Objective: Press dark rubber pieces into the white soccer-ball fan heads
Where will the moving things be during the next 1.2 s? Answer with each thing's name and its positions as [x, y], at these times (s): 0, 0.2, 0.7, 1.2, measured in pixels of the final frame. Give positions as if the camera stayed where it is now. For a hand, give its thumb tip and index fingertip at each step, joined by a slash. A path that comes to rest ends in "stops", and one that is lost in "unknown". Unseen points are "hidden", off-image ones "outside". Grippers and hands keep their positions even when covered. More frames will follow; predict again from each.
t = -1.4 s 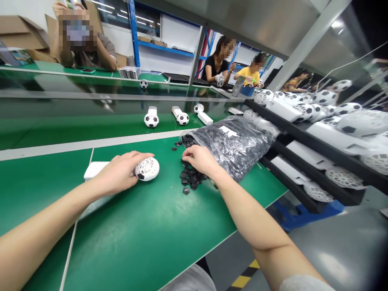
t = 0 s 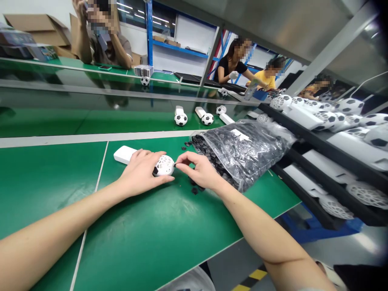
small black rubber piece: [175, 164] [170, 171] [166, 170] [165, 179]
left hand: [174, 178]/[166, 155] [174, 178]/[167, 155] [172, 176]/[166, 158] [172, 184]/[171, 161]
right hand: [178, 165]/[177, 166] [173, 170]/[173, 171] [168, 171]/[170, 160] [184, 155]/[184, 154]

